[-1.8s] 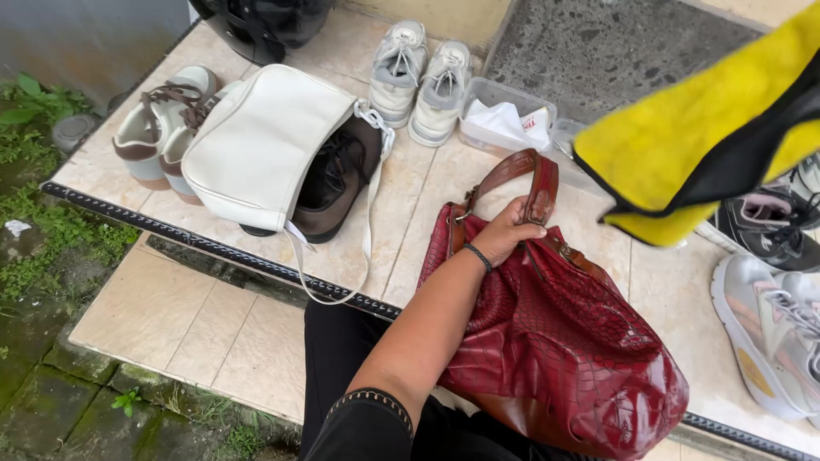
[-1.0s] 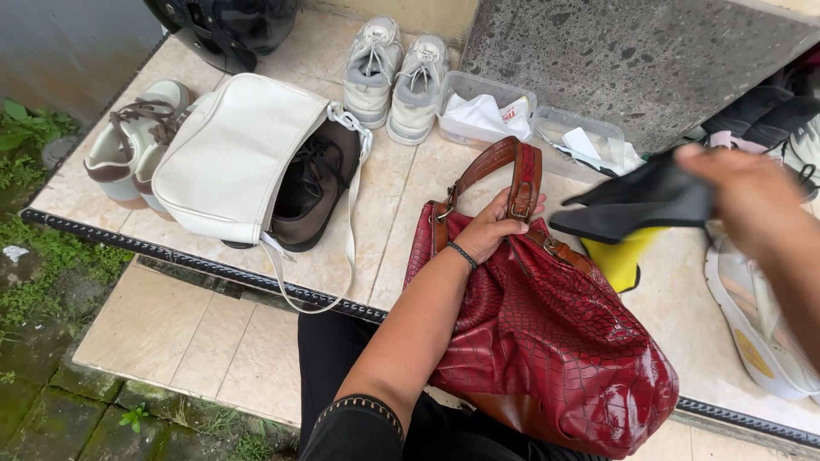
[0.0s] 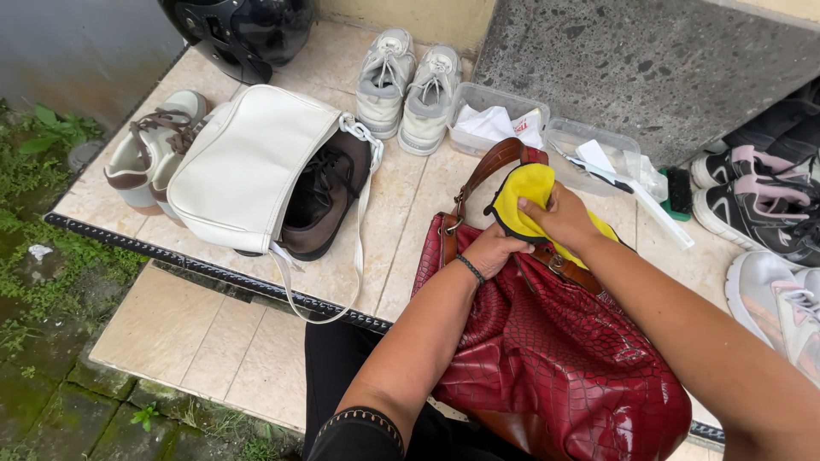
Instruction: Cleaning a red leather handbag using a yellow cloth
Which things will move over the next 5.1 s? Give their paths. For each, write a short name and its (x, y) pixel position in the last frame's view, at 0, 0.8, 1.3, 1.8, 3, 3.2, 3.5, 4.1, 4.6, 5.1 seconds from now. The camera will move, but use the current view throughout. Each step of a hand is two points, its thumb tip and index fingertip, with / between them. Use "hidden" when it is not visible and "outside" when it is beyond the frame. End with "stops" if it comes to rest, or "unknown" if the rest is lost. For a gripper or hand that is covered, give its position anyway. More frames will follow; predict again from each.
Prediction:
red leather handbag: (551, 337) (546, 340) (547, 338) (545, 342) (556, 353) (557, 351) (557, 352) (560, 355) (556, 349) (557, 349)
yellow and black cleaning cloth: (530, 207) (528, 217) (525, 219) (524, 211) (638, 248) (681, 267) (563, 294) (562, 294) (545, 276) (546, 275)
right hand: (519, 198)/(536, 195) (519, 209)/(531, 190) (518, 210)/(541, 176) (515, 187)/(536, 182) (658, 224)/(658, 219) (721, 237)/(679, 227) (562, 273)/(569, 252) (572, 286)/(571, 267) (530, 284)/(545, 265) (537, 299)/(548, 266)

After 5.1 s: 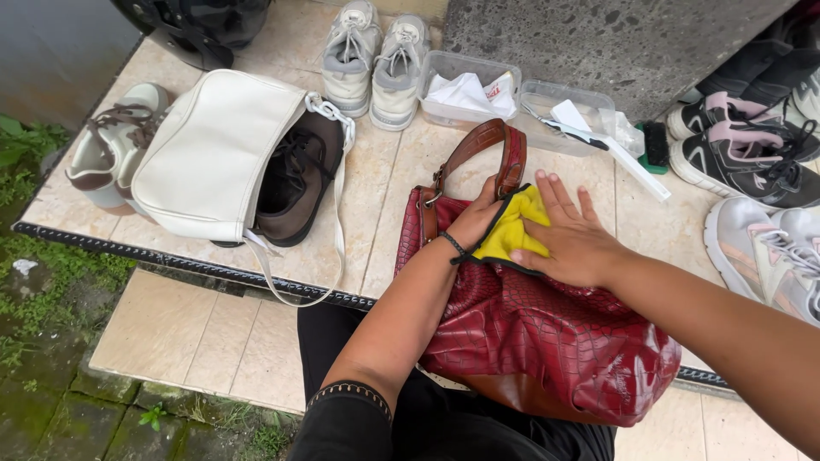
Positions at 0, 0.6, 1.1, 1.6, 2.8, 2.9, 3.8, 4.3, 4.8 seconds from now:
yellow and black cleaning cloth: (518, 233) (543, 250) (544, 252) (518, 243) (529, 247) (534, 250) (564, 268) (578, 275) (595, 290)
right hand: (509, 257)/(521, 225) (557, 270)/(552, 265) (558, 276)/(550, 261) (532, 257)/(527, 249) (543, 239)/(532, 208) (559, 253)/(543, 220) (572, 266)/(570, 246) (587, 281)/(593, 252) (607, 293)/(607, 283)

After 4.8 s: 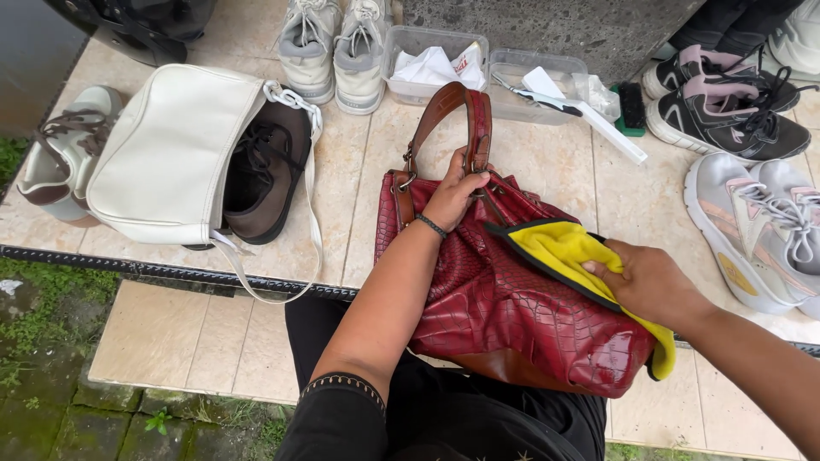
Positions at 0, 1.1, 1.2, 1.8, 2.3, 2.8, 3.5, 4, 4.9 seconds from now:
yellow and black cleaning cloth: (577, 262) (501, 222) (500, 222) (524, 231) (568, 253) (524, 236) (518, 230) (519, 227) (568, 265)
right hand: (587, 264)/(588, 254) (516, 232)/(510, 202) (521, 231)/(512, 205) (553, 244)/(537, 226) (590, 270)/(572, 243) (535, 244)/(527, 220) (524, 242)/(515, 222) (531, 243)/(521, 222) (524, 285)/(514, 249)

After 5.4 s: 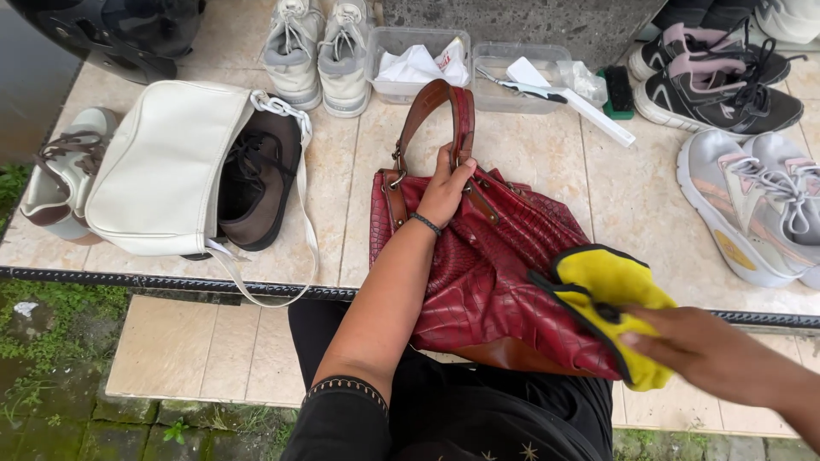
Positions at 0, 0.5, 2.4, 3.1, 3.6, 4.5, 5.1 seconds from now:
red leather handbag: (493, 271) (486, 270) (486, 265) (497, 267) (505, 267) (466, 264) (464, 279)
yellow and black cleaning cloth: (612, 305) (586, 319) (612, 276) (694, 253) (634, 266) (551, 283) (526, 256)
left hand: (469, 160)/(465, 146) (470, 161)/(466, 146) (465, 158)/(465, 145) (468, 160)/(465, 146) (468, 159)/(466, 147) (462, 155)/(460, 143) (450, 162)/(432, 147)
right hand: (631, 336)/(625, 337) (585, 307)/(555, 273) (629, 230)/(708, 156) (798, 237)/(766, 206) unknown

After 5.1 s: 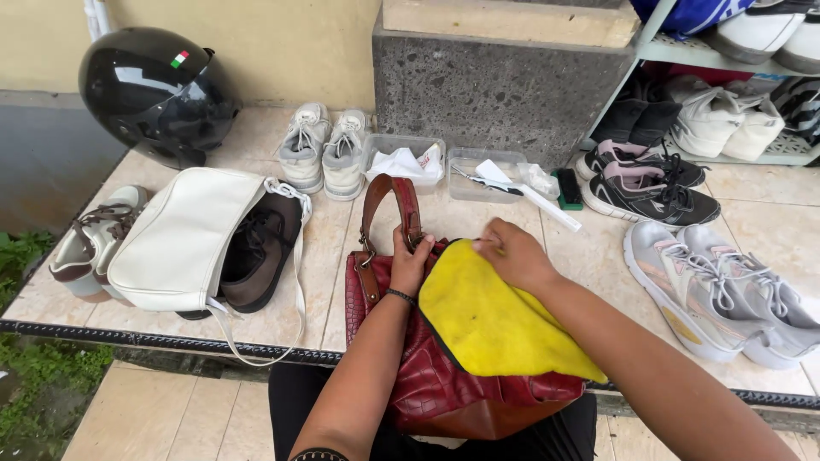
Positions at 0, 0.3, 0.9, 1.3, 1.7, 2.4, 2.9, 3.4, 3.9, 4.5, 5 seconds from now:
red leather handbag: (442, 343) (440, 344) (438, 348) (436, 345) (430, 345) (436, 357) (437, 356) (437, 355) (428, 354) stops
yellow and black cleaning cloth: (495, 318) (507, 334) (526, 360) (512, 349) (504, 335) (474, 319) (478, 321) (502, 331) (504, 337) stops
right hand: (478, 253)/(485, 250) (486, 279)/(489, 270) (515, 304)/(517, 298) (482, 280)/(487, 260) (478, 259)/(481, 269) (460, 270)/(460, 255) (462, 267)/(468, 259) (486, 284)/(485, 276) (483, 291)/(487, 290) (488, 295)/(474, 272) (494, 300)/(474, 270)

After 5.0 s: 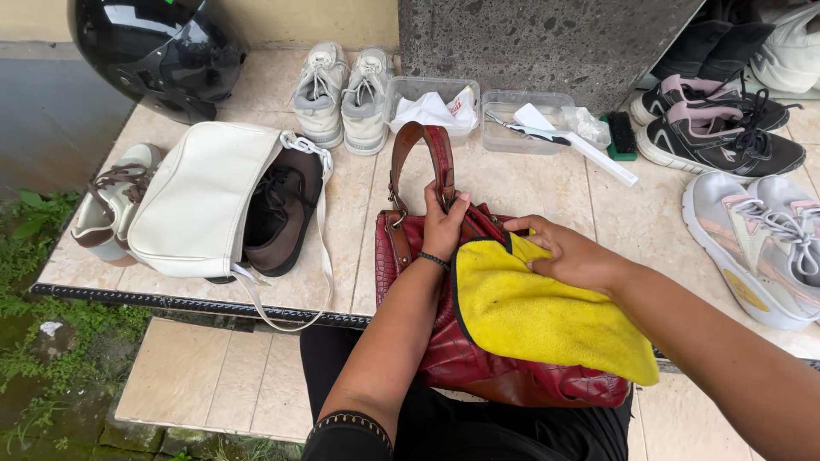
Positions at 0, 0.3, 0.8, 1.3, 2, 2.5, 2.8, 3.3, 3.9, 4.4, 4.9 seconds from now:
red leather handbag: (454, 318) (465, 309) (464, 307) (476, 301) (473, 298) (467, 285) (467, 294) stops
yellow and black cleaning cloth: (543, 311) (555, 316) (550, 313) (575, 337) (575, 339) (577, 288) (570, 280) (552, 270) (554, 265) (552, 264) (560, 260)
left hand: (465, 194)/(449, 182) (466, 195)/(449, 183) (464, 193)/(447, 182) (464, 196)/(444, 184) (455, 193)/(430, 180) (446, 177)/(392, 176) (497, 209)/(428, 188) (489, 250)/(485, 214) (483, 251)/(477, 222) stops
right hand: (534, 265)/(511, 231) (554, 281)/(552, 249) (540, 260)/(525, 238) (591, 302)/(592, 275) (590, 309)/(589, 271) (589, 255)/(589, 229) (576, 235)/(586, 224) (552, 212)/(556, 220) (544, 204)/(547, 225) (532, 205)/(541, 217) (544, 210)/(554, 232)

